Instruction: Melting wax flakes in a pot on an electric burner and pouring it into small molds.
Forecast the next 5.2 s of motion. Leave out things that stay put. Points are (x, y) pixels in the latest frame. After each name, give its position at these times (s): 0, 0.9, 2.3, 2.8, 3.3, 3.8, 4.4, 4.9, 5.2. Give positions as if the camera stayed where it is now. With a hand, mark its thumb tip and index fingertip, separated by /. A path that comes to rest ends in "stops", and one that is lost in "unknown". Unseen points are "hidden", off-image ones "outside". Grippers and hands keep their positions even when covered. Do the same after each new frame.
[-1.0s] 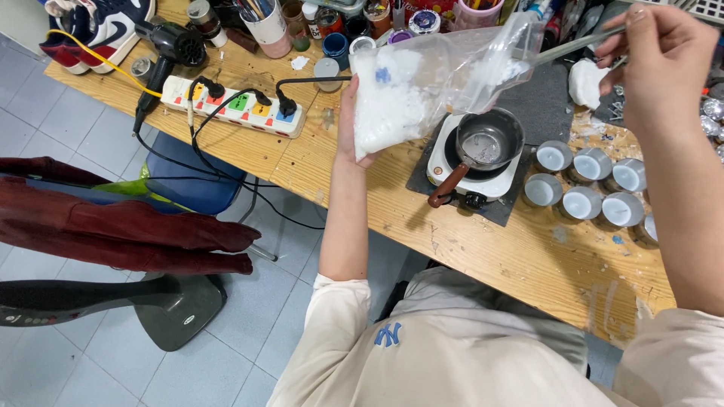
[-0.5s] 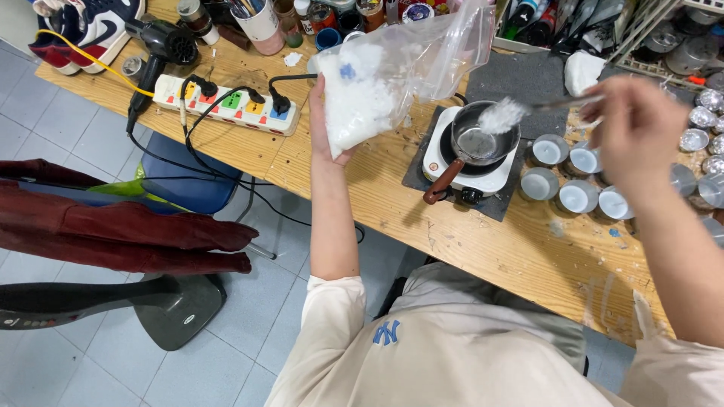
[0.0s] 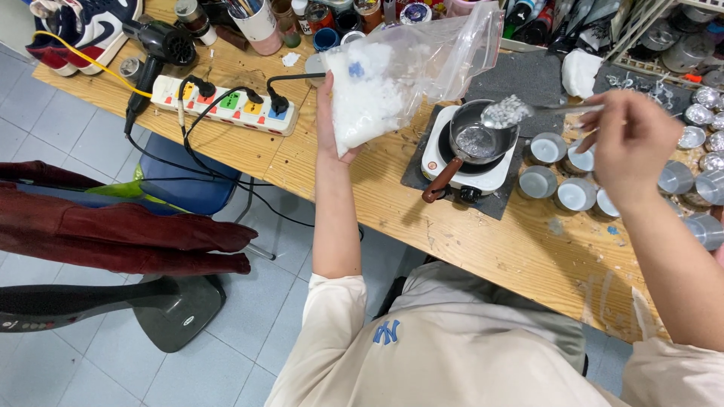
clear plastic bag of white wax flakes: (399, 77) (419, 77) (389, 73) (397, 75) (409, 76) (418, 75) (424, 71) (406, 76) (379, 73)
metal spoon: (547, 111) (462, 70) (561, 37) (519, 125) (566, 53) (453, 70) (496, 48) (535, 34) (557, 62)
left hand: (327, 76)/(360, 64) (361, 69)/(393, 62) (323, 78)/(354, 67) (326, 76)/(358, 63) (338, 74)/(368, 62) (363, 68)/(393, 62) (357, 68)/(386, 61) (334, 75)/(365, 66) (311, 79)/(341, 65)
right hand: (600, 103)/(586, 115) (499, 45)/(487, 58) (650, 6)/(626, 29) (545, 137)/(539, 136) (652, 42)/(623, 55) (492, 48)/(483, 62) (529, 17)/(513, 35) outside/(588, 17) (636, 27)/(614, 48)

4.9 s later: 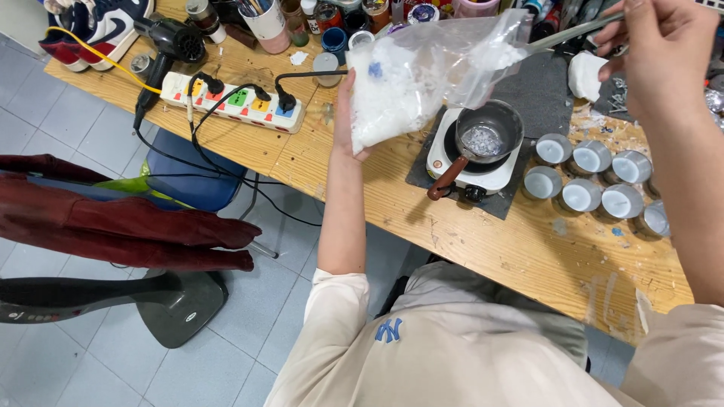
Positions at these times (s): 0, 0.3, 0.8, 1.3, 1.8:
clear plastic bag of white wax flakes: (421, 77) (394, 73) (407, 72) (444, 72) (434, 74)
metal spoon: (554, 40) (576, 68) (550, 114) (526, 49) (473, 66)
left hand: (349, 74)/(380, 65) (326, 77)/(356, 64) (336, 74)/(367, 61) (371, 65)/(402, 59) (383, 65)/(414, 62)
right hand: (634, 1)/(610, 24) (659, 36)/(636, 56) (594, 111)/(586, 121) (596, 22)/(572, 40) (488, 46)/(483, 60)

